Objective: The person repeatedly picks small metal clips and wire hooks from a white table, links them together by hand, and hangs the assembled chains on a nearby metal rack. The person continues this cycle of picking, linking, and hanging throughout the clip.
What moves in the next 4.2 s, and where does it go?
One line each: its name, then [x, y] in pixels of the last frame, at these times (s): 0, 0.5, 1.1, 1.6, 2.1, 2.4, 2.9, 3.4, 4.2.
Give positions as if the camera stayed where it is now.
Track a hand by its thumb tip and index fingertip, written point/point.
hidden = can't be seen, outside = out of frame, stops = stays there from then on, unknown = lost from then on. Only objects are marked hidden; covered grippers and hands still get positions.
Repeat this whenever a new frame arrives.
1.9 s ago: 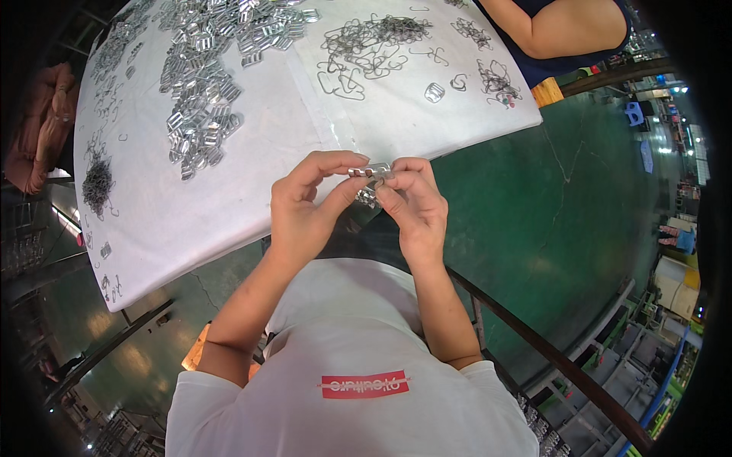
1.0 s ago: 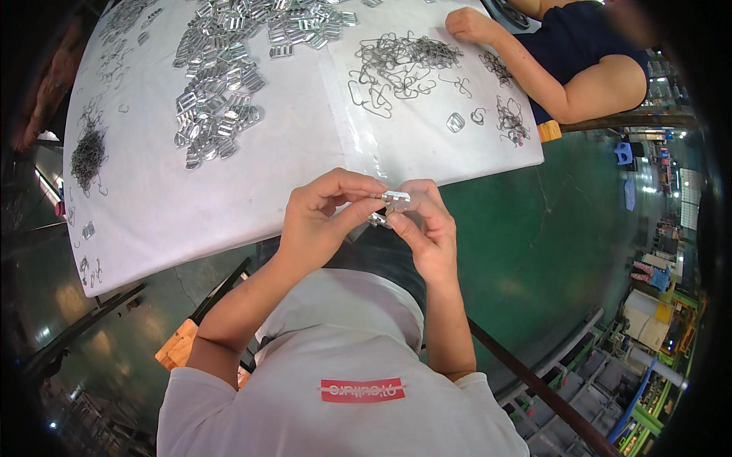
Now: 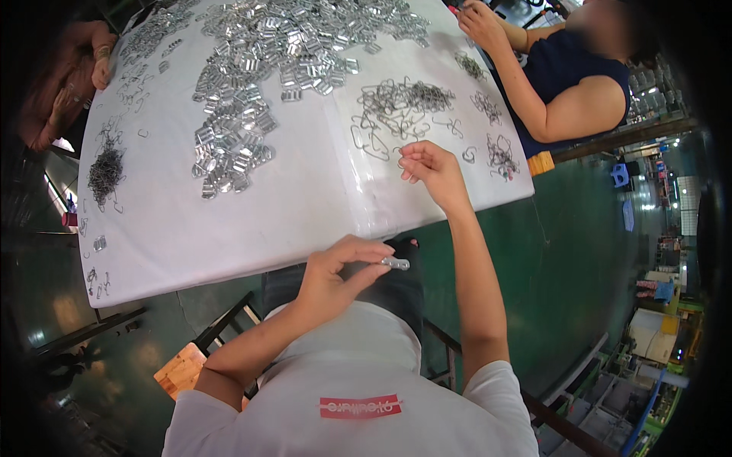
long chain of silver clips and hooks: [390, 263] [391, 261] [379, 267] [373, 264] [380, 254] [386, 251] [379, 254] [387, 271] [390, 252]
slotted silver clip: hidden hidden hidden [251, 107] [380, 219] [396, 227] [396, 244] [393, 273] [396, 251]
thin wire hook: [401, 163] [408, 258] [412, 258] [400, 256] [397, 239] hidden hidden hidden hidden
thin wire hook: hidden hidden hidden hidden hidden hidden hidden [422, 120] [427, 227]
left hand: [381, 269]/[387, 252] [386, 268]/[388, 252] [336, 202]/[338, 189] [263, 116]/[257, 103] [371, 222]/[366, 197] [378, 240]/[380, 224] [376, 241]/[386, 233] [370, 273]/[380, 267] [374, 258]/[379, 250]
right hand: [403, 162]/[403, 158] [411, 265]/[415, 258] [407, 264]/[409, 261] [393, 264]/[396, 261] [394, 247]/[396, 242] [398, 245]/[400, 239] [389, 254]/[390, 245] [429, 124]/[426, 121] [430, 223]/[427, 221]

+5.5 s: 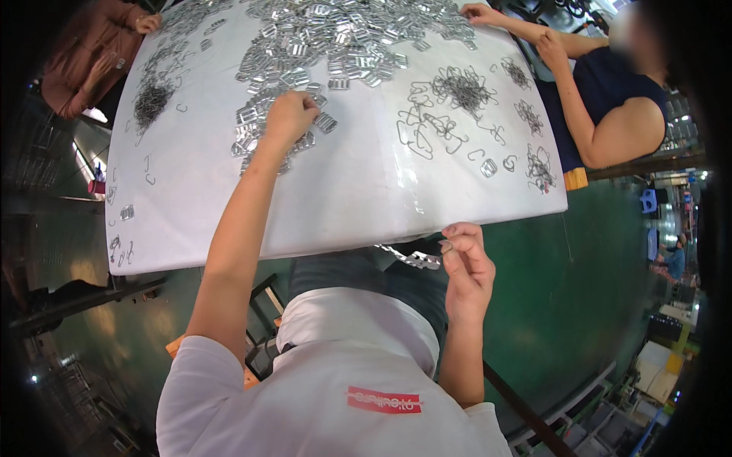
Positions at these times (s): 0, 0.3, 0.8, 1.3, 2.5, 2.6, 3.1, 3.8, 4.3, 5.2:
long chain of silver clips and hooks: [412, 258] [403, 257] [410, 255] [423, 254] [426, 272] [426, 269] [422, 259] [414, 253] [415, 255] [421, 252]
slotted silver clip: [324, 122] [334, 127] [423, 195] [432, 228] [436, 275] [437, 273] [438, 261] hidden hidden hidden
slotted silver clip: hidden hidden hidden hidden hidden hidden hidden hidden [315, 101] [431, 226]
thin wire hook: [476, 154] [476, 154] [476, 154] [476, 154] [468, 156] [468, 158] [455, 265] [446, 250] [440, 250] hidden
left hand: [321, 111]/[310, 108] [337, 123]/[320, 118] [414, 203]/[419, 178] [419, 242]/[418, 222] [416, 271]/[425, 264] [416, 270]/[426, 262] [419, 261]/[427, 247] [413, 251]/[420, 236] [314, 95]/[309, 81] [419, 242]/[436, 211]
right hand: [441, 254]/[444, 252] [444, 249]/[445, 245] [444, 247]/[447, 244] [438, 244]/[440, 241] [477, 158]/[475, 154] [476, 161]/[473, 157] [461, 267]/[461, 263] [447, 248]/[444, 246] [446, 253]/[442, 251] [438, 246]/[438, 242]

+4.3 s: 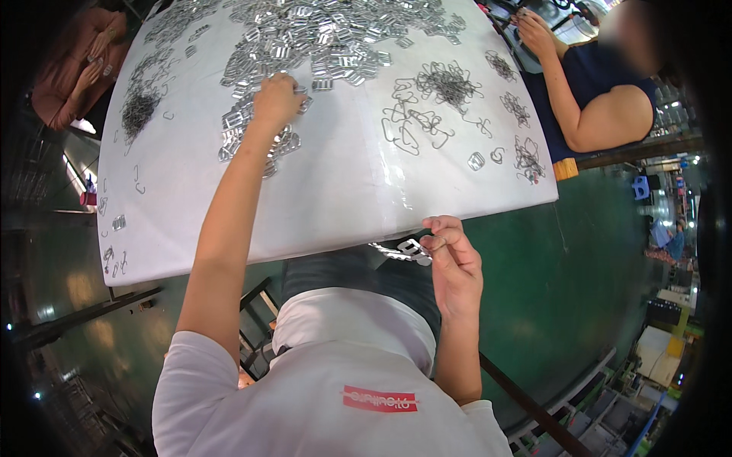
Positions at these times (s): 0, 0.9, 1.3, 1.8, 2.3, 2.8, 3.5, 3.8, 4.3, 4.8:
slotted silver clip: [300, 103] [419, 221] [421, 221] [426, 232] [428, 222] [432, 256] [425, 260] [423, 253] [423, 253] hidden
thin wire hook: hidden hidden hidden hidden hidden hidden [476, 147] [451, 260] [442, 257] [437, 252]
left hand: [299, 97]/[294, 83] [408, 237]/[423, 205] [408, 226]/[429, 194] [410, 237]/[425, 207] [414, 224]/[415, 196] [414, 257]/[415, 237] [408, 267]/[409, 250] [406, 260]/[405, 240] [410, 260]/[408, 237] [335, 132]/[336, 117]
right hand: [435, 247]/[431, 246] [427, 241]/[427, 237] [425, 240]/[424, 238] [420, 244]/[417, 240] [420, 243]/[418, 237] [476, 162]/[471, 158] [478, 150]/[476, 151] [457, 261]/[457, 254] [439, 261]/[442, 254] [439, 256]/[438, 251]

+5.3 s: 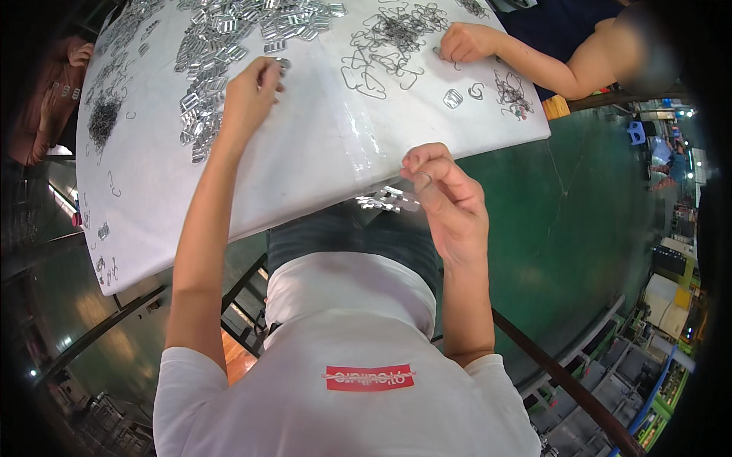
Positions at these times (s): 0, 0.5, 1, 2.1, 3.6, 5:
long chain of silver clips and hooks: [389, 201] [389, 188] [379, 191] [408, 217] [622, 299] outside
slotted silver clip: [278, 67] [394, 152] [394, 148] [411, 215] hidden hidden
thin wire hook: [454, 63] [454, 63] hidden [414, 95] hidden hidden
left hand: [279, 70]/[280, 68] [385, 165]/[389, 133] [383, 161]/[391, 131] [382, 224]/[394, 215] [483, 160]/[496, 155] [436, 144]/[441, 150]
right hand: [417, 190]/[414, 188] [410, 175]/[409, 173] [402, 175]/[400, 174] [419, 98]/[418, 97] unknown

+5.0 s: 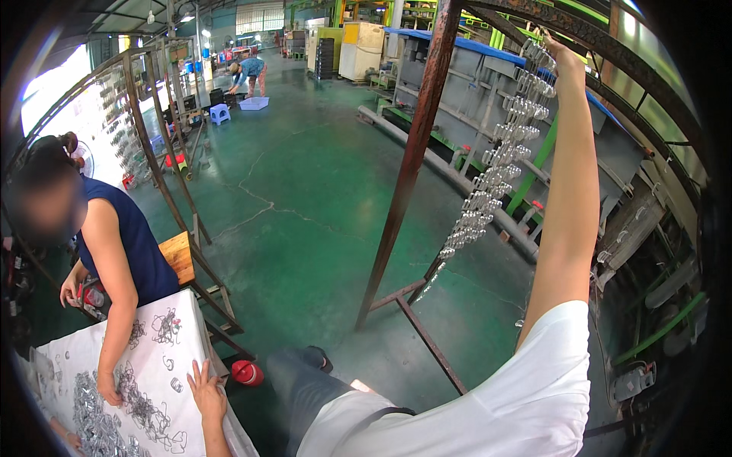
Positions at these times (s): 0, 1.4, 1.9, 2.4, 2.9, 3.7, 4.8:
short chain of silver clips and hooks: hidden [434, 270] [427, 276] [424, 277] [426, 276] [428, 274] [262, 298]
left hand: [216, 390]/[221, 385] [208, 393]/[215, 387] [208, 392]/[215, 388] [208, 392]/[215, 388] [208, 391]/[215, 388] [208, 392]/[215, 389] outside
right hand: [544, 37]/[543, 37] [442, 271]/[445, 269] [432, 265]/[435, 267] [433, 267]/[436, 267] [436, 266]/[438, 266] [441, 265]/[443, 266] [270, 268]/[267, 271]

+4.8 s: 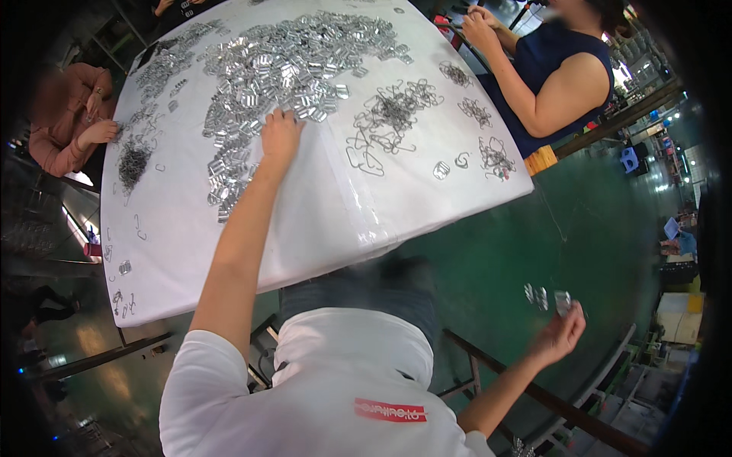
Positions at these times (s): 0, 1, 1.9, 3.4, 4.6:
short chain of silver clips and hooks: [547, 299] [386, 259] [385, 281] [377, 271] [375, 278]
slotted silver clip: [286, 114] [385, 255] [388, 280] [381, 271] hidden
thin wire hook: hidden hidden [420, 165] [411, 229] [396, 265]
left hand: [297, 124]/[291, 116] [377, 263]/[374, 249] [372, 284]/[376, 276] [369, 277]/[369, 265] [260, 199]/[252, 186]
right hand: [573, 313]/[571, 310] [392, 266]/[397, 266] [414, 169]/[412, 162] [414, 217]/[411, 216] [394, 270]/[393, 267]

